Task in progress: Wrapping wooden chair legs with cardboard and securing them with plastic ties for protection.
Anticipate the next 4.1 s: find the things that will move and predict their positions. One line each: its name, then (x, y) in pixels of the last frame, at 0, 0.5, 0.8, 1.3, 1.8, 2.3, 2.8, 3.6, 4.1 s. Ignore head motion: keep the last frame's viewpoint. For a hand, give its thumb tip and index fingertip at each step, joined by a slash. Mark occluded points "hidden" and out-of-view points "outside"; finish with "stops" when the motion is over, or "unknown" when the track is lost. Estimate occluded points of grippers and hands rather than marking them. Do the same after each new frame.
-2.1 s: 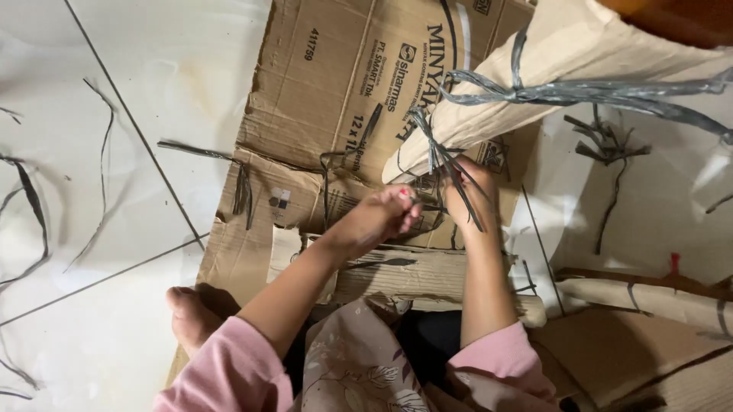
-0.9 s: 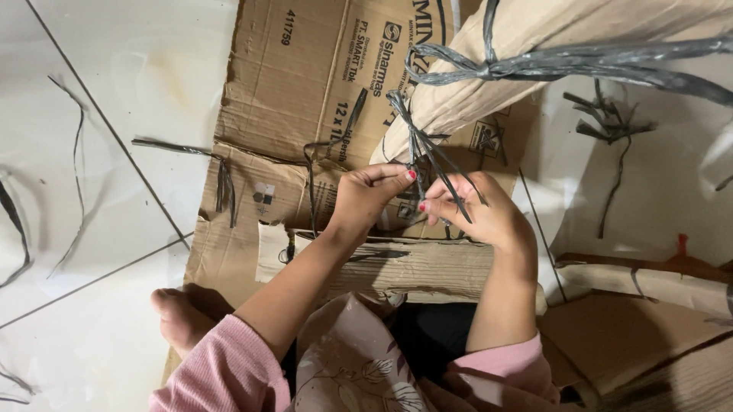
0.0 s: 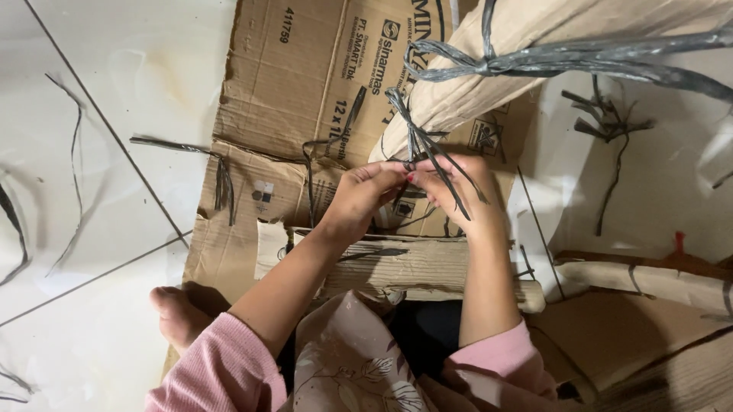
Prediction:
wooden chair: (596, 25) (596, 25) (596, 25) (596, 25) (596, 25) (596, 25) (596, 25) (596, 25) outside
gray plastic tie: (409, 168) (411, 169) (414, 169) (414, 169) (417, 174) (415, 176) (413, 167) (409, 153) (409, 149)
left hand: (408, 172)/(409, 167) (412, 170)/(414, 171) (410, 177)/(413, 174) (410, 180)/(408, 177) (410, 180)/(410, 174) (399, 182)/(392, 180) (387, 172)/(385, 166) (372, 204)/(364, 190) (322, 182)/(317, 163)
right hand: (416, 176)/(421, 169) (420, 178)/(418, 167) (423, 169)/(419, 167) (424, 163)/(436, 156) (422, 170)/(425, 163) (431, 174)/(428, 173) (443, 148)/(443, 147) (391, 156)/(414, 145) (385, 148)/(410, 134)

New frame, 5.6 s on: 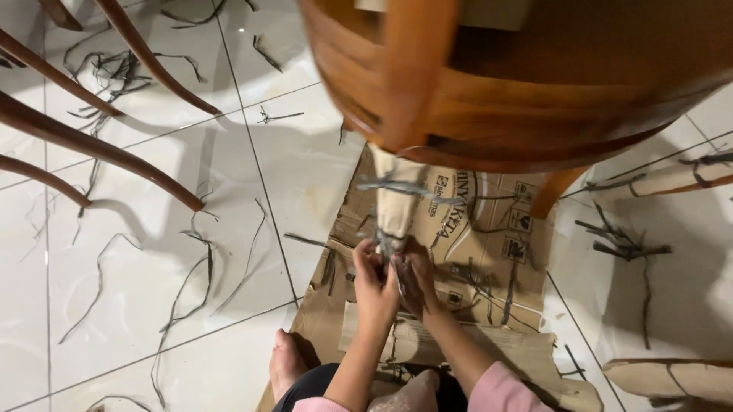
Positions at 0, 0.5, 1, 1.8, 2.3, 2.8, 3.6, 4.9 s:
wooden chair: (515, 74) (510, 104) (493, 109) (404, 130) (418, 126) (394, 100) (373, 123) (373, 123)
corrugated cardboard sleeve: (441, 343) (441, 343) (441, 343) (441, 343) (441, 343) (441, 343) (441, 343) (457, 337)
left hand: (393, 261)/(375, 243) (371, 261)/(367, 257) (387, 261)/(344, 226) (435, 293)/(444, 265) (412, 284)/(407, 237) (336, 252)/(309, 199) (397, 311)/(404, 312) (401, 317)/(399, 318)
right hand: (386, 253)/(385, 245) (364, 267)/(369, 274) (409, 263)/(406, 248) (484, 232)/(507, 222) (459, 246)/(478, 232) (400, 248)/(428, 219) (433, 275)/(424, 245) (426, 287)/(420, 277)

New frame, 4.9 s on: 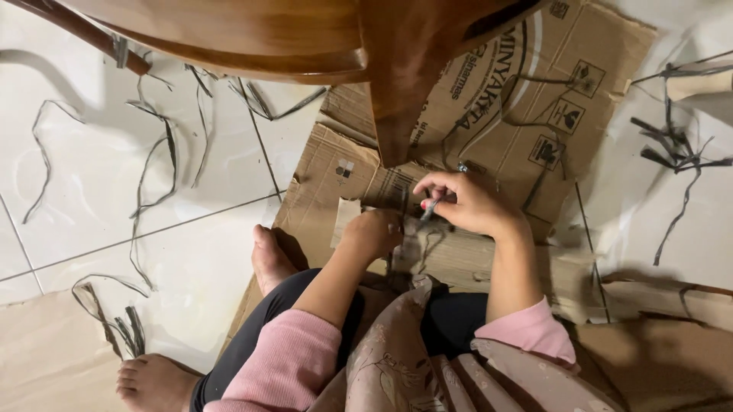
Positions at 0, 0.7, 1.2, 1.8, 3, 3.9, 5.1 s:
wooden chair: (332, 40) (332, 40) (332, 40) (332, 40) (332, 40) outside outside
corrugated cardboard sleeve: (452, 254) (444, 257) (398, 227) (449, 187) (492, 177) (449, 213) (462, 151)
gray plastic tie: (426, 213) (427, 211) (380, 218) (396, 182) (480, 179) hidden (451, 140)
left hand: (395, 233)/(392, 233) (404, 235)/(403, 219) (366, 206)/(356, 157) (400, 197)/(388, 187) (448, 205)/(363, 195) (366, 168)/(126, 2) (411, 150)/(383, 125)
right hand: (428, 207)/(422, 195) (435, 208)/(423, 194) (441, 306)/(395, 208) (427, 192)/(431, 170) (430, 192)/(449, 213) (434, 215)/(443, 200) (404, 176)/(431, 131)

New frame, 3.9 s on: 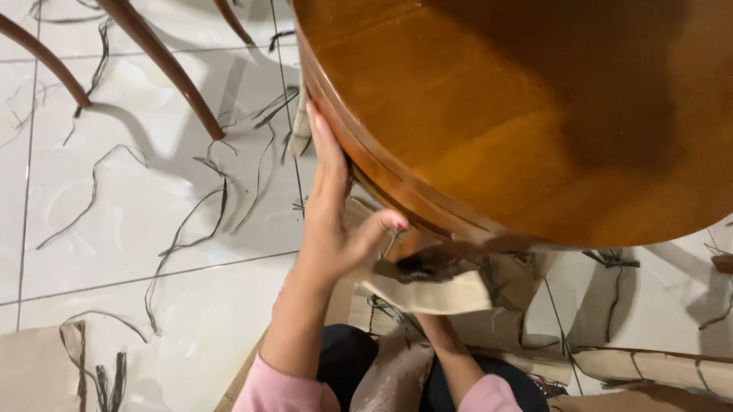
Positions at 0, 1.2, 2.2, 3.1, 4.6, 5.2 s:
wooden chair: (527, 120) (487, 113) stops
corrugated cardboard sleeve: (429, 292) (450, 228) (437, 227) (436, 233) (429, 208) (415, 208)
gray plastic tie: hidden (454, 221) (404, 228) (400, 235) (459, 234) (438, 251)
left hand: (418, 221)/(323, 116) (427, 223)/(409, 203) (401, 210)/(381, 181) (386, 191)/(393, 167) (439, 245)/(445, 230) (444, 253)/(453, 238)
right hand: (419, 289)/(428, 278) (408, 246)/(431, 216) (476, 262)/(482, 249) (458, 224)/(459, 230) (470, 287)/(472, 280) (453, 290)/(451, 281)

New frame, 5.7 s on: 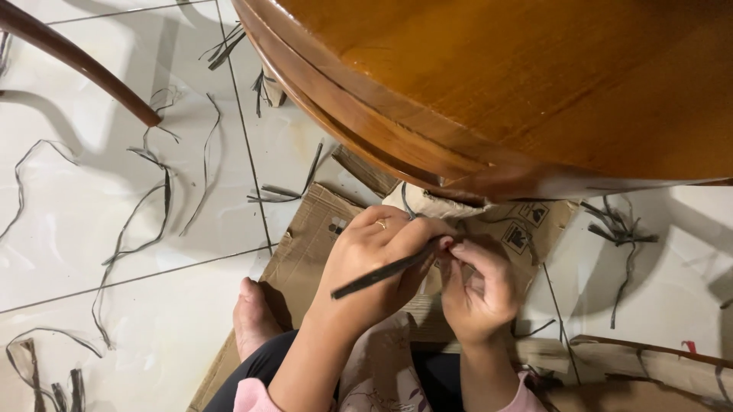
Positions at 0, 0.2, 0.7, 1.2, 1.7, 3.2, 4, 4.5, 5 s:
gray plastic tie: (424, 252) (428, 252) (435, 233) (432, 245) (423, 223) (458, 232) (433, 222) (443, 222) (464, 230)
left hand: (440, 246)/(439, 230) (431, 259)/(440, 239) (431, 247)/(430, 218) (428, 259)/(429, 259) (397, 190)/(407, 191) (447, 234)/(442, 226) (428, 217)/(430, 218) (433, 252)/(440, 241) (443, 237)/(447, 232)
right hand: (445, 251)/(463, 247) (446, 252)/(460, 249) (427, 259)/(431, 263) (432, 293)/(432, 263) (449, 288)/(452, 284) (543, 285)/(537, 279) (457, 229)/(462, 230) (451, 262)/(461, 235) (517, 287)/(504, 279)

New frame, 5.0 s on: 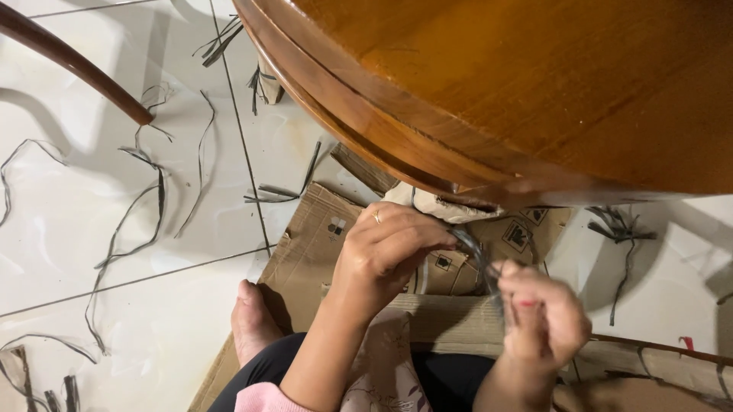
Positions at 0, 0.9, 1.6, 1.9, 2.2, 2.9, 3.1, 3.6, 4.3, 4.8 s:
gray plastic tie: (470, 243) (444, 211) (450, 223) (441, 216) (450, 221) (449, 196) (447, 196) (448, 219) (454, 226) (455, 216)
left hand: (445, 247)/(450, 242) (435, 220)/(440, 217) (438, 226)/(451, 212) (435, 227)/(448, 215) (439, 227)/(443, 217) (428, 222)/(427, 203) (437, 229)/(415, 210) (429, 236)/(412, 181) (438, 239)/(409, 182) (433, 227)/(409, 184)
right hand: (518, 299)/(504, 291) (398, 322)/(384, 325) (468, 258)/(479, 262) (448, 242)/(450, 242) (458, 237)/(475, 225) (464, 226)/(460, 210) (451, 223)/(457, 210) (442, 235)/(447, 222) (449, 232)/(450, 228) (452, 237)/(479, 230)

